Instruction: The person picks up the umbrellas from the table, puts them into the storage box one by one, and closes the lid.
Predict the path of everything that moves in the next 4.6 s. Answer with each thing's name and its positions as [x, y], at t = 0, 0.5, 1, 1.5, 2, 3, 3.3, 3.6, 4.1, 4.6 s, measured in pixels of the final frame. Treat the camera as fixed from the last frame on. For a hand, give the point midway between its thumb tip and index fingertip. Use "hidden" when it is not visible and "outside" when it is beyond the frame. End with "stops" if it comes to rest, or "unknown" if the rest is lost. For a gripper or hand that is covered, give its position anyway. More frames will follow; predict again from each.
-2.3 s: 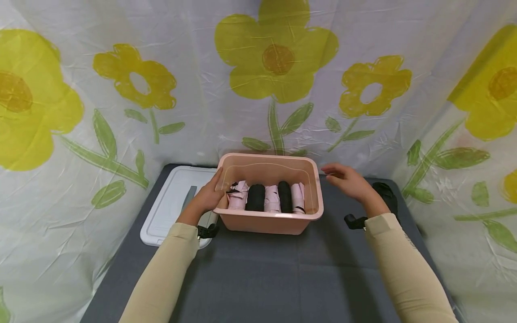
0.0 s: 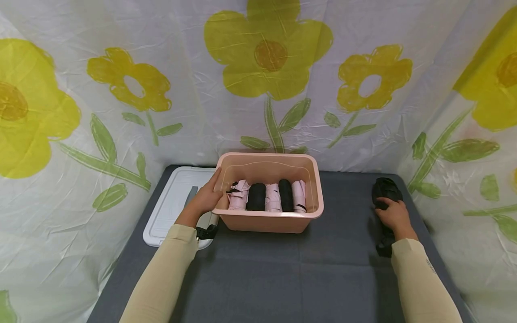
black folded umbrella with loose fabric: [389, 202] [389, 202] [389, 203] [387, 207] [379, 208] [363, 193] [354, 183] [342, 175] [325, 165] [305, 162]
right hand: [372, 203] [373, 209] [373, 211] [373, 215] [368, 213] [351, 196] [342, 188] [332, 182] [318, 173] [301, 172]

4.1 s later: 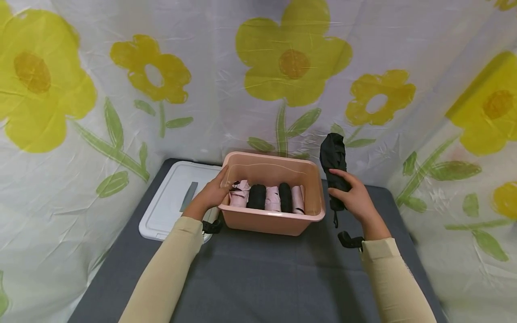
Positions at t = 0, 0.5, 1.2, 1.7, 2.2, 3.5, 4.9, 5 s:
black folded umbrella with loose fabric: [334, 170] [318, 166] [293, 170] [285, 176] [282, 182] [277, 192] stops
left hand: [226, 174] [226, 174] [226, 173] [225, 173] [225, 174] [226, 172] [197, 178] [195, 180]
right hand: [324, 178] [310, 175] [290, 183] [284, 187] [279, 190] [285, 186] [303, 206] [304, 208]

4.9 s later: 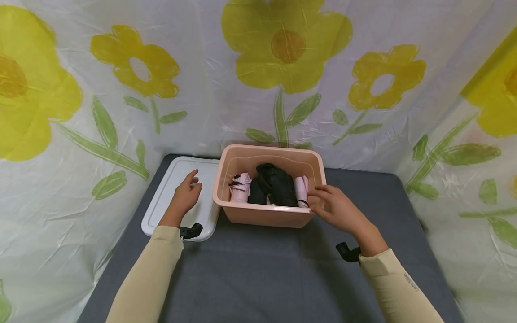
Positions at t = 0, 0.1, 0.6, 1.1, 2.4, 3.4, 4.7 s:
white box lid with gray handle: [185, 195] [185, 195] [185, 195] [186, 195] [176, 199] [157, 188] [184, 174]
left hand: [195, 175] [193, 177] [186, 186] [183, 191] [173, 199] [153, 186] [175, 174]
right hand: [304, 201] [304, 203] [304, 208] [304, 212] stops

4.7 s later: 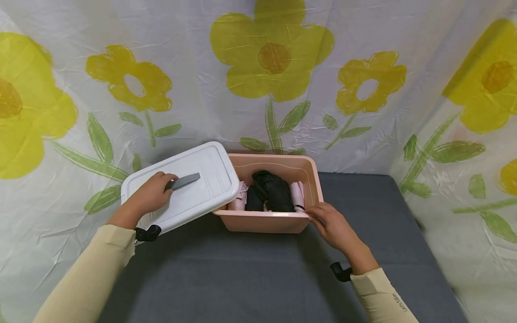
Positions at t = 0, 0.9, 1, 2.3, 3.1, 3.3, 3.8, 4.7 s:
white box lid with gray handle: [181, 184] [200, 182] [202, 182] [226, 180] [246, 180] [251, 179] [257, 180] [267, 181]
left hand: [172, 184] [192, 179] [194, 178] [219, 177] [239, 176] [244, 176] unknown
right hand: [301, 216] [302, 215] [302, 215] [304, 216] [309, 216] [310, 216] [311, 211] [312, 212]

